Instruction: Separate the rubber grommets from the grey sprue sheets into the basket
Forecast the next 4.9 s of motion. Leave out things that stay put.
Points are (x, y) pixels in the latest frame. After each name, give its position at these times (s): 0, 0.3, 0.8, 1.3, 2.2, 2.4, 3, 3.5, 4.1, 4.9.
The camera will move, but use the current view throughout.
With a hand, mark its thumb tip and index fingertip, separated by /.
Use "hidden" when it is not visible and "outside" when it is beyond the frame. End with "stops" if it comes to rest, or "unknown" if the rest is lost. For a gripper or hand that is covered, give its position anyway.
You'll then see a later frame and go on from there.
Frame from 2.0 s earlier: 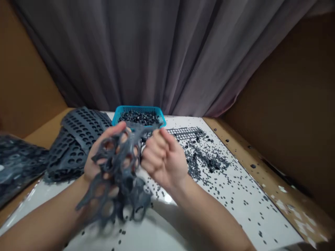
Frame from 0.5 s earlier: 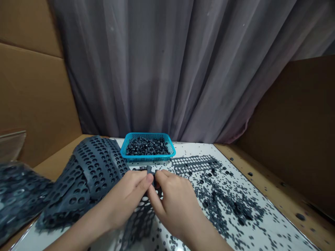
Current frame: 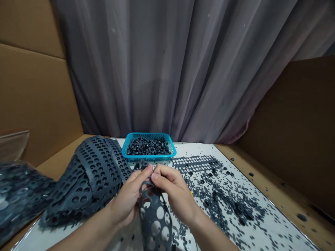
grey perforated sprue sheet: (155, 216) (149, 199) (139, 189) (150, 184) (137, 200) (125, 216) (138, 196) (141, 187) (147, 185) (137, 196)
left hand: (155, 165)/(150, 179) (138, 153)/(135, 167) (134, 150)/(136, 159) (140, 159)/(140, 170) (150, 181)/(133, 198) (136, 167)/(123, 184) (147, 177)/(134, 186) (148, 171)/(137, 182) (148, 186)/(148, 187) (135, 149)/(129, 170)
right hand: (151, 173)/(156, 189) (169, 157)/(170, 171) (175, 150)/(169, 167) (153, 136)/(158, 143) (144, 173)/(159, 185) (155, 162)/(165, 176) (182, 145)/(177, 167) (181, 139)/(175, 162) (170, 164)/(174, 164) (167, 147)/(171, 163)

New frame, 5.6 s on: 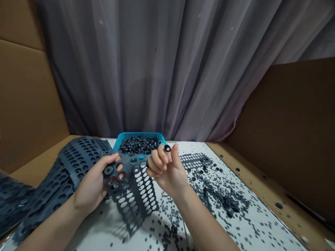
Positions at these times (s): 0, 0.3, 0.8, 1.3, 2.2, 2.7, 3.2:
grey perforated sprue sheet: (133, 194) (118, 196) (133, 200) (145, 194) (131, 193) (131, 197) (88, 223)
left hand: (121, 154)/(117, 165) (128, 154)/(128, 168) (139, 170)/(130, 193) (122, 149)/(111, 170) (136, 160)/(133, 180) (137, 162)/(125, 191) (78, 166)/(80, 193)
right hand: (174, 141)/(167, 163) (155, 164)/(151, 164) (133, 183)/(133, 196) (162, 143)/(164, 156) (154, 161)/(156, 159) (134, 172)/(136, 194) (169, 141)/(172, 158)

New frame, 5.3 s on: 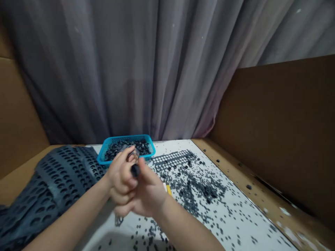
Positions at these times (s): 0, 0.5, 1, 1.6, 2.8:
grey perforated sprue sheet: hidden (189, 161) (180, 167) hidden (176, 160)

